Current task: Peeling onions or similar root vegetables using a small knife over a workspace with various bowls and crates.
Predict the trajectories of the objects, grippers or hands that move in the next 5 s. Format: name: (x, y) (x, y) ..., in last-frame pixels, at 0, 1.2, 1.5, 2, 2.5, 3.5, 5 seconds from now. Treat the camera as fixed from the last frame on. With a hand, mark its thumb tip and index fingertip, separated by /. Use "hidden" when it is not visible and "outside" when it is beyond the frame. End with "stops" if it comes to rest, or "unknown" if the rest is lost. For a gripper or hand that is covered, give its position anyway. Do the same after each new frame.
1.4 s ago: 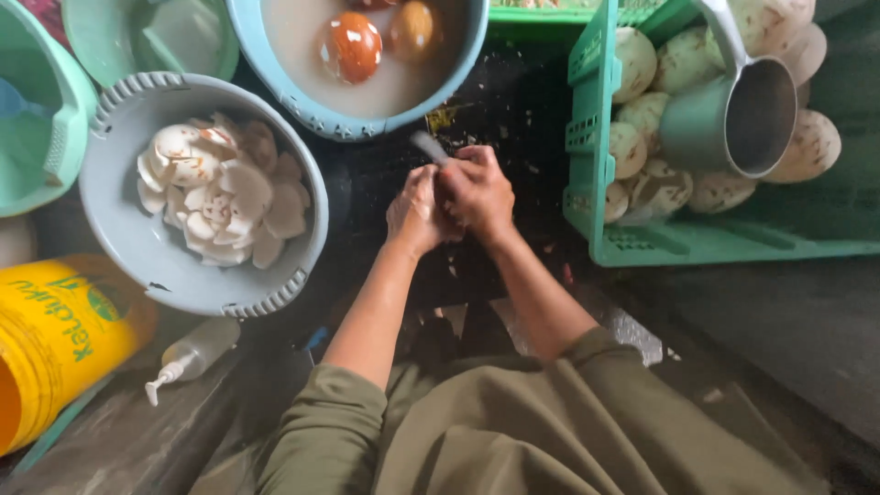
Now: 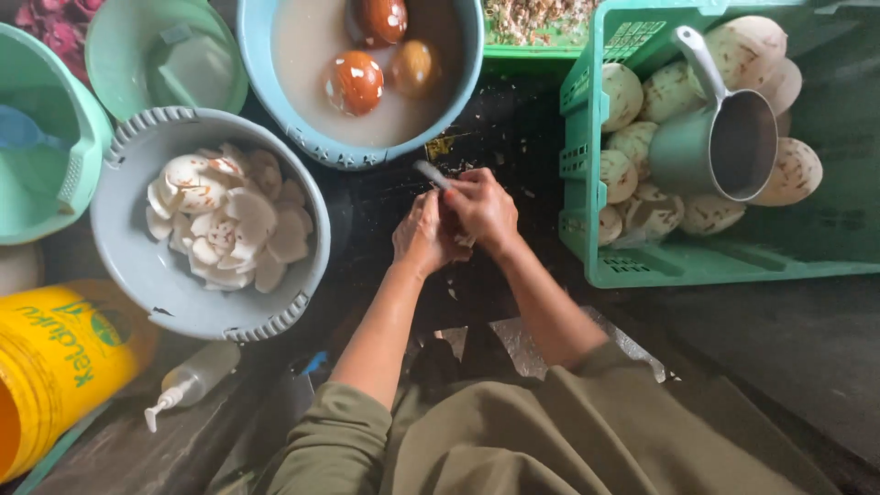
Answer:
brown and white coconut kernel: (455, 227) (448, 222) (446, 228) (458, 217) (459, 212) stops
small metal peeling knife: (437, 177) (432, 178) (426, 195) (475, 179) (493, 187) (510, 202) (506, 160)
left hand: (467, 256)/(443, 197) (451, 221)/(442, 178) (466, 240)/(440, 195) (463, 255)/(457, 188) (464, 248)/(454, 182) (467, 246)/(455, 185) (480, 244)/(450, 179)
right hand: (446, 196)/(446, 187) (447, 201)/(442, 197) (432, 213)/(434, 201) (484, 191)/(478, 197) (505, 194)/(502, 178) (524, 209)/(523, 194) (512, 177)/(512, 167)

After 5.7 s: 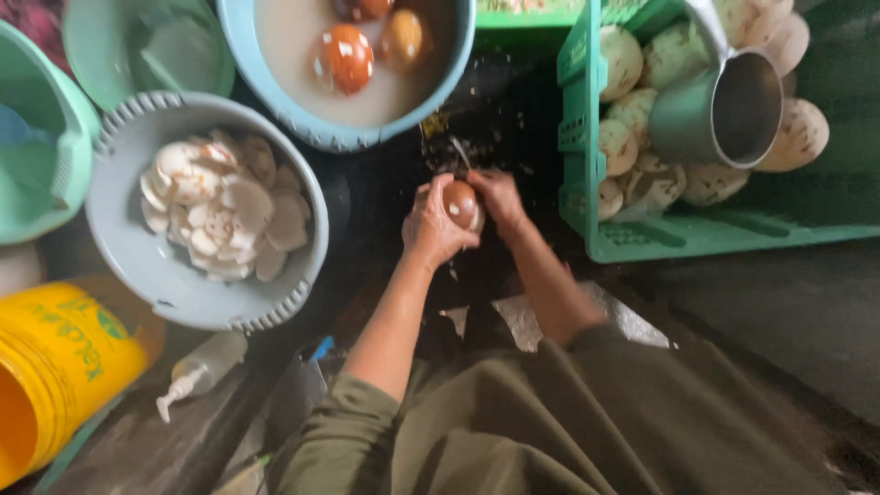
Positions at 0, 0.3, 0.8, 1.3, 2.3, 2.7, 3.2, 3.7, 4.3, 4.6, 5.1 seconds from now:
small metal peeling knife: (465, 159) (460, 158) (434, 176) (466, 160) (450, 163) (449, 160) (452, 161) (444, 156) (445, 164) (463, 169) hidden
left hand: (473, 241)/(454, 179) (472, 238)/(452, 180) (460, 245)/(447, 177) (478, 246)/(442, 177) (472, 249)/(445, 184) (473, 247)/(448, 185) (471, 242)/(450, 179) (477, 240)/(451, 177) (476, 248)/(451, 184) (477, 224)/(429, 178) (467, 242)/(447, 178)
right hand: (468, 178)/(466, 183) (465, 169)/(464, 175) (450, 202)/(450, 194) (471, 179)/(469, 178) (457, 184)/(454, 179) (456, 177)/(453, 176) (461, 177)/(457, 177) (454, 177)/(452, 183) (449, 177)/(451, 185) (469, 169)/(470, 167) (457, 172)/(454, 172)

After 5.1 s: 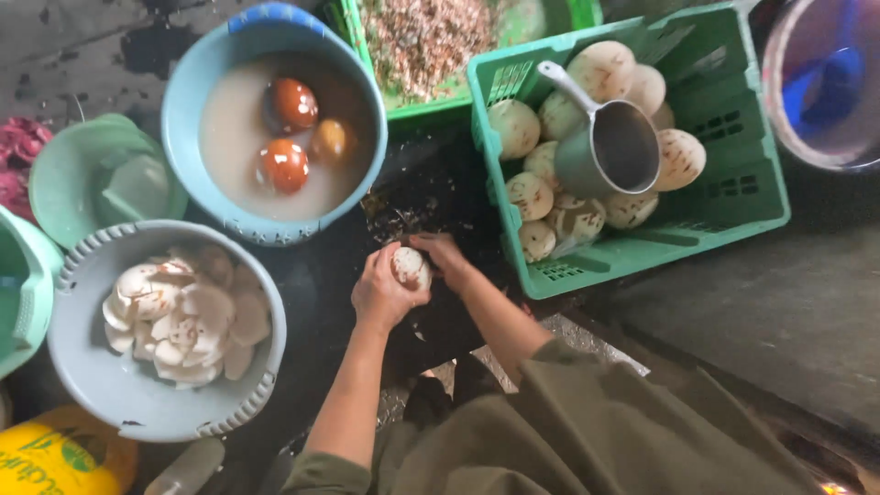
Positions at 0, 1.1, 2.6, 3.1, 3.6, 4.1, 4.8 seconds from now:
brown and white coconut kernel: (408, 269) (407, 265) (410, 269) (414, 260) (409, 254) (406, 252) (406, 271)
small metal peeling knife: hidden (406, 218) (386, 231) (394, 211) (425, 206) (396, 213) (381, 237)
left hand: (426, 300)/(399, 247) (423, 296)/(396, 240) (424, 291)/(390, 241) (429, 293)/(396, 237) (421, 278)/(402, 237) (401, 256)/(406, 229) (424, 298)/(393, 246)
right hand: (411, 240)/(410, 240) (408, 224)/(410, 234) (395, 248)/(394, 240) (398, 229)/(401, 232) (423, 212)/(424, 223) (406, 227)/(405, 229) (394, 248)/(403, 245)

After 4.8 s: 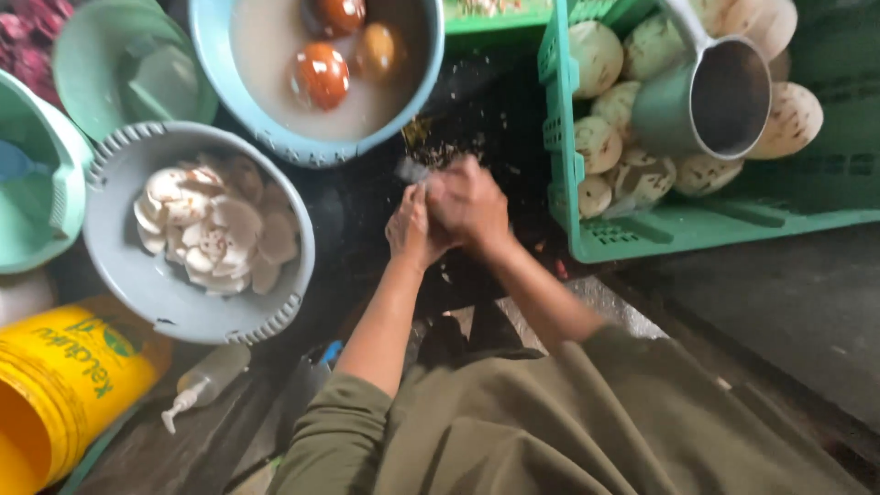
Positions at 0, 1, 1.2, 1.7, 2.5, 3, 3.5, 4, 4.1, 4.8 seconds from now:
small metal peeling knife: (417, 173) (435, 158) (433, 153) (415, 177) (429, 154) (444, 157) (448, 154) (427, 165) (410, 178) (434, 155)
left hand: (453, 246)/(427, 184) (434, 213)/(442, 169) (454, 229)/(428, 178) (444, 209)/(422, 177) (457, 238)/(425, 188) (455, 222)/(408, 176) (464, 237)/(428, 181) (465, 236)/(429, 184) (462, 243)/(422, 190) (454, 217)/(425, 171)
right hand: (430, 188)/(440, 185) (443, 174)/(449, 173) (440, 171)/(440, 175) (427, 196)/(440, 189) (432, 167)/(433, 165) (449, 174)/(446, 176) (452, 168)/(454, 175) (437, 180)/(457, 166) (432, 200)/(440, 185) (441, 170)/(440, 176)

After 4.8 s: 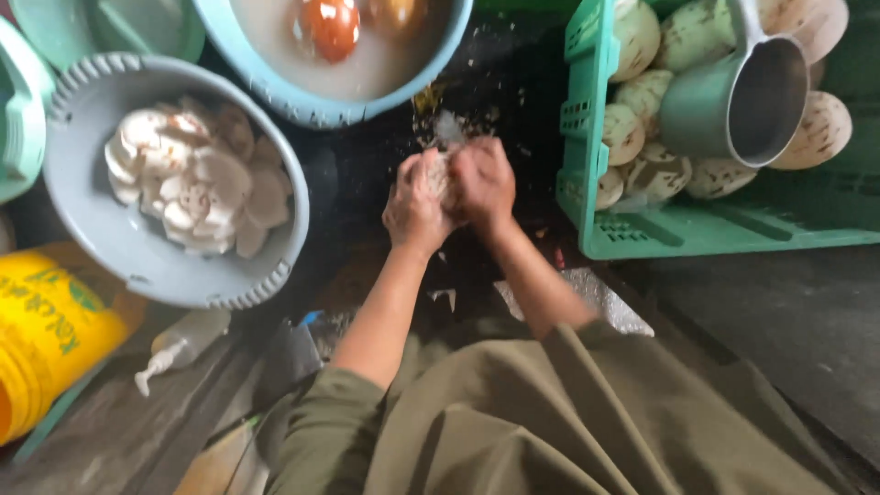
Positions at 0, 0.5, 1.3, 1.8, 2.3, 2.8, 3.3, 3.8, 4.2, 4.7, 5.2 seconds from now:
small metal peeling knife: (451, 135) (445, 139) (462, 134) (462, 140) (446, 130) (432, 145) (453, 116) (454, 114) (473, 179) (418, 205) (447, 132)
left hand: (462, 203)/(436, 151) (471, 218)/(438, 161) (470, 227)/(449, 162) (460, 220)/(434, 158) (442, 214)/(423, 159) (465, 226)/(431, 155) (461, 219)/(439, 155) (446, 205)/(438, 163) (465, 221)/(415, 166) (455, 215)/(434, 161) (464, 227)/(432, 163)
right hand: (457, 152)/(455, 159) (452, 160)/(456, 158) (463, 145)/(469, 145) (461, 162)/(456, 162) (453, 155)/(453, 151) (444, 162)/(448, 146) (456, 133)/(451, 140) (455, 135)/(449, 133) (474, 197)/(471, 199) (428, 210)/(435, 211) (448, 150)/(445, 153)

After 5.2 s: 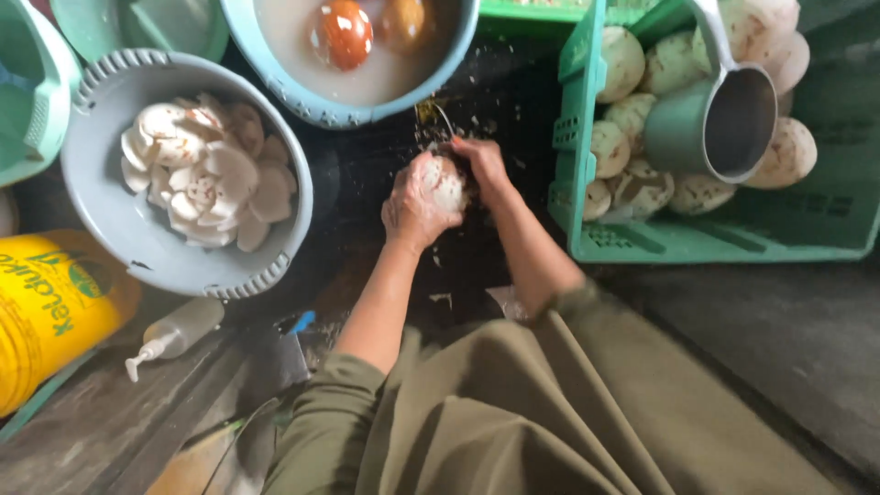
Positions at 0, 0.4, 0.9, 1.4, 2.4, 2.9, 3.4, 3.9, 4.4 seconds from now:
small metal peeling knife: (447, 127) (437, 129) (413, 171) (436, 123) (445, 125) (418, 158) (463, 124) (418, 171) (444, 129)
left hand: (459, 218)/(431, 155) (457, 216)/(431, 151) (458, 205)/(428, 158) (451, 201)/(433, 149) (465, 215)/(438, 154) (467, 212)/(440, 163) (470, 222)/(435, 154) (461, 209)/(435, 157) (466, 224)/(438, 156)
right hand: (448, 143)/(444, 147) (448, 149)/(443, 158) (428, 186)/(435, 180) (449, 139)/(444, 143) (455, 132)/(456, 143) (428, 177)/(427, 165) (464, 143)/(462, 146) (432, 189)/(428, 170) (450, 146)/(450, 154)

